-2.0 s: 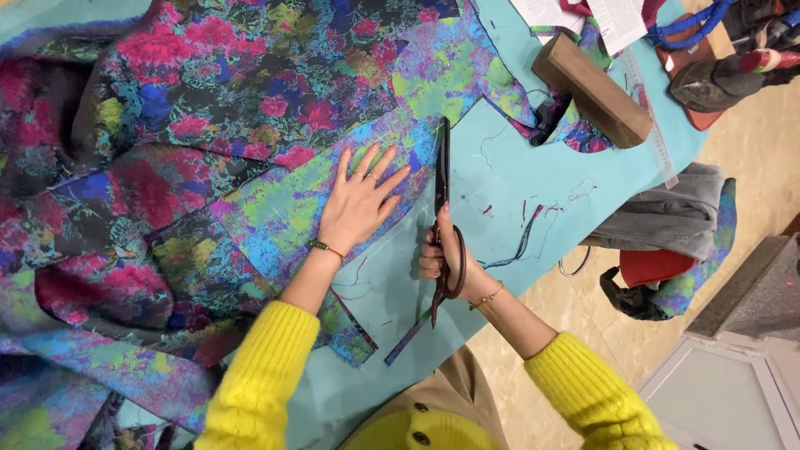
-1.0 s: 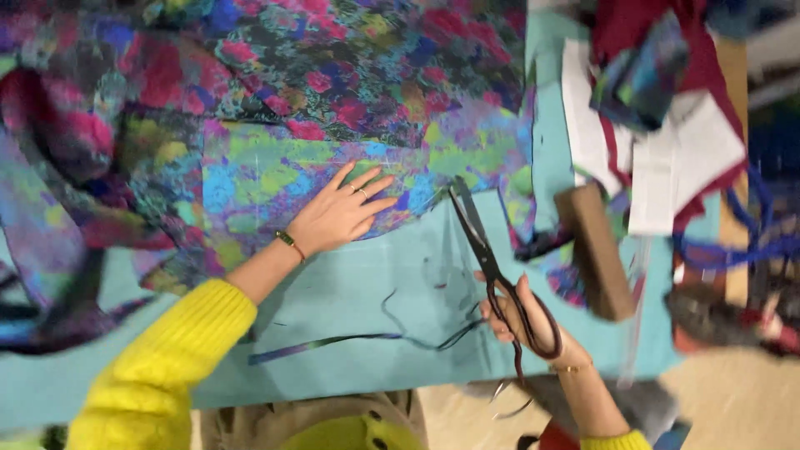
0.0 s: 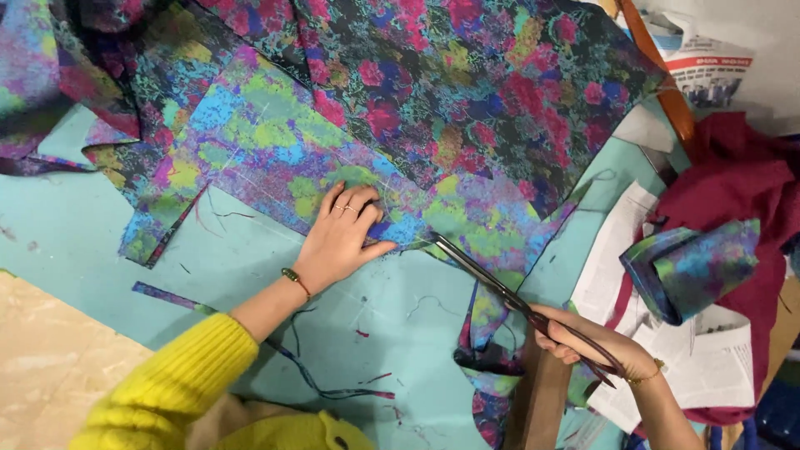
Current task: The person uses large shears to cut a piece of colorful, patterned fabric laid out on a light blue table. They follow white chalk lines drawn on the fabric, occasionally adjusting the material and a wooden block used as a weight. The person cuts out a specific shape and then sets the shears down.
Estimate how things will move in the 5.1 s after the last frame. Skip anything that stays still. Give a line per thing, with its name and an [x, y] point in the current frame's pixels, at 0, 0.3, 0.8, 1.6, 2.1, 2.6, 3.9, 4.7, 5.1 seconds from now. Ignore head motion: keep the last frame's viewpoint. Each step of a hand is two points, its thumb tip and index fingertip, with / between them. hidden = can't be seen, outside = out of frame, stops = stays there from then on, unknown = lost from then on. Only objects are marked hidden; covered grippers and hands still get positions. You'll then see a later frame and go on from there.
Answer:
large dark tailor's shears: [519, 304] [521, 295] [520, 286] [519, 283] [512, 277] [505, 276] [484, 284] [461, 293] [451, 298]
left hand: [396, 243]/[373, 221] [397, 246]/[373, 221] [402, 243]/[377, 219] [403, 241]/[378, 218] [403, 241]/[380, 218] [404, 240]/[379, 218] [393, 224]/[382, 214] [388, 224]/[383, 217] [379, 223]/[378, 220]
right hand: [548, 324]/[515, 313] [542, 318]/[513, 302] [544, 308]/[512, 291] [543, 302]/[515, 283] [521, 292]/[499, 280] [507, 292]/[500, 283] [486, 297]/[484, 293] [458, 300]/[456, 328] [448, 310]/[450, 337]

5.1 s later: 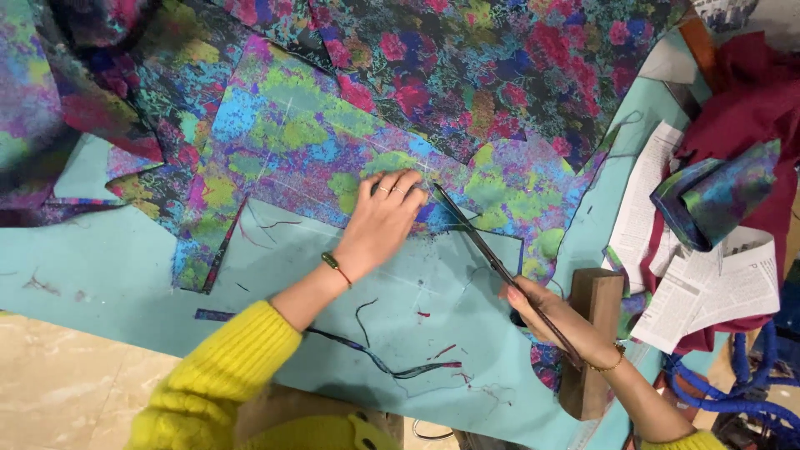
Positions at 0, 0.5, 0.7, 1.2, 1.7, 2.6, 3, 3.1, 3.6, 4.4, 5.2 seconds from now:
large dark tailor's shears: [502, 271] [495, 272] [490, 273] [475, 275] [459, 277] [435, 272] [427, 268] [427, 268] [426, 260] [500, 205] [488, 182]
left hand: [416, 208]/[415, 205] [413, 212]/[410, 203] [413, 214]/[413, 202] [412, 218]/[416, 194] [412, 218]/[415, 191] [402, 223]/[416, 188] [400, 224]/[416, 187] [400, 225]/[416, 187] [401, 224]/[416, 188] [416, 227]/[415, 200] [417, 228]/[419, 199]
right hand: [505, 284]/[506, 308] [492, 283]/[488, 301] [487, 283]/[490, 311] [471, 287]/[468, 313] [457, 292]/[442, 312] [437, 288]/[415, 314] [424, 277]/[414, 311] [425, 276]/[412, 311] [425, 271]/[413, 305] [510, 225]/[496, 207] [508, 195]/[480, 197]

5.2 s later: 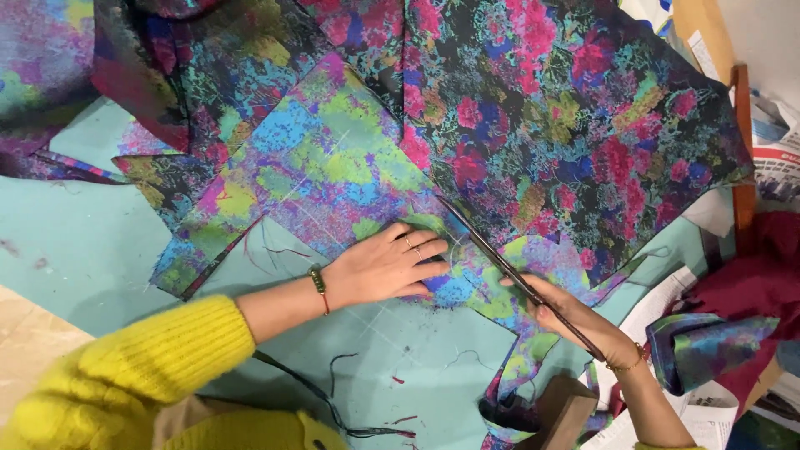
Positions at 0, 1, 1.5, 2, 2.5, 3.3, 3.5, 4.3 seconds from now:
large dark tailor's shears: [515, 276] [496, 261] [484, 248] [477, 238] [468, 227] [461, 214] [462, 213] [456, 208]
right hand: [533, 303]/[499, 283] [506, 286]/[497, 302] [490, 270]/[468, 279] [484, 259]/[470, 266] [473, 243]/[455, 241] [462, 230]/[453, 235] [465, 228]/[456, 238] [456, 222]/[454, 244]

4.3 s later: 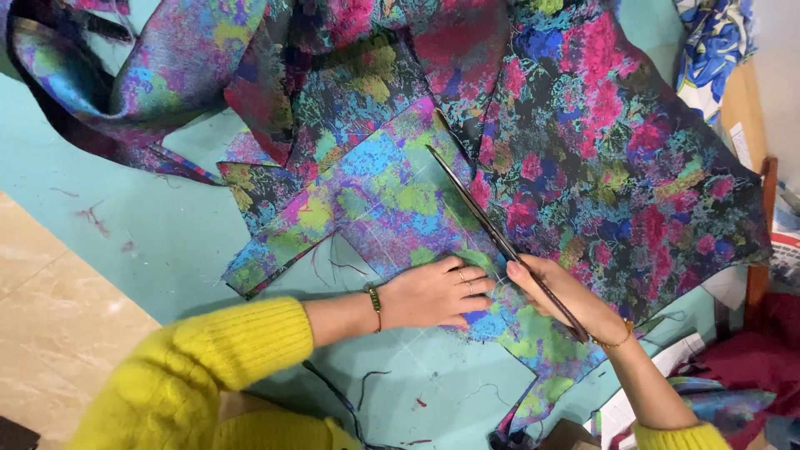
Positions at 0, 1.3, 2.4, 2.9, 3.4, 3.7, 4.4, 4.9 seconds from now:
large dark tailor's shears: [506, 249] [316, 375] [351, 354] [313, 374] [372, 356] [394, 345] [285, 364] [236, 312]
left hand: [464, 327]/[480, 301] [297, 259]/[308, 231] [274, 233]/[298, 216] [280, 234]/[304, 225] [273, 229]/[312, 228] [283, 230]/[298, 234] [283, 225]/[309, 209] [273, 220]/[304, 201]
right hand: [508, 263]/[497, 281] [337, 416]/[312, 370] [372, 388]/[331, 353] [322, 396]/[296, 354] [374, 383]/[358, 338] [385, 360]/[378, 333] [278, 399]/[268, 359] [203, 332]/[206, 299]

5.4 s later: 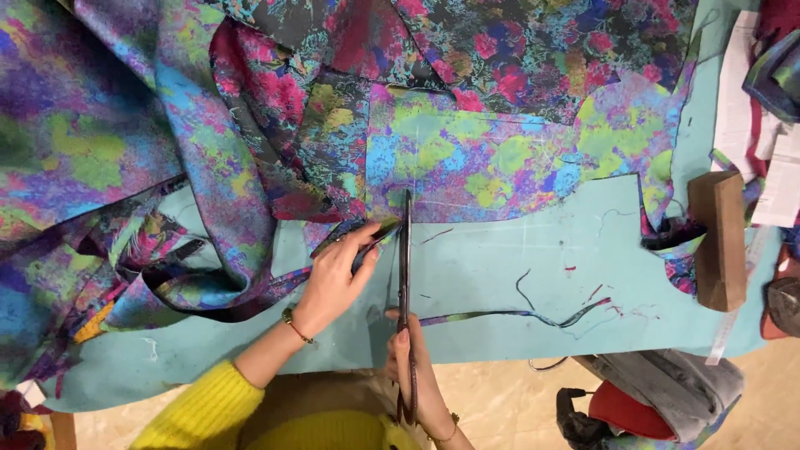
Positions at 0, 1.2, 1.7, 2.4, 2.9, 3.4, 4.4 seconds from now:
large dark tailor's shears: [405, 310] [405, 278] [407, 283] [407, 253] [407, 246] [407, 234] [438, 258]
left hand: [374, 254]/[376, 226] [369, 256]/[373, 231] [396, 178]/[408, 159] [388, 137]/[399, 118] stops
right hand: [397, 328]/[379, 318] [401, 294]/[377, 300] [402, 295]/[380, 306] [400, 268]/[388, 283] [399, 262]/[377, 278] [397, 245]/[380, 264] [430, 280]/[418, 281]

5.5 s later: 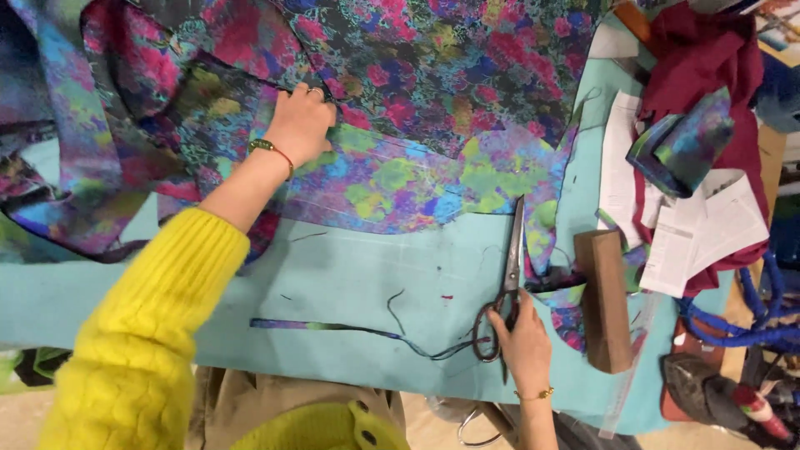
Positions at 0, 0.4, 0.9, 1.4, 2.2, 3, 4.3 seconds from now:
chalk-marked colorful fabric piece: [372, 186] [372, 186] [375, 190] [374, 192] [385, 284] [367, 272] [363, 275]
left hand: [331, 147]/[326, 124] [324, 143]/[324, 120] [325, 144]/[326, 127] [327, 146]/[333, 126] [346, 325]/[333, 303] [353, 306]/[337, 301] [356, 306]/[345, 277]
right hand: [493, 313]/[522, 291] [452, 217]/[461, 191] [445, 209]/[452, 196] [442, 210]/[451, 200] [414, 206]/[419, 190] [363, 228]/[365, 214] [362, 224]/[368, 201]

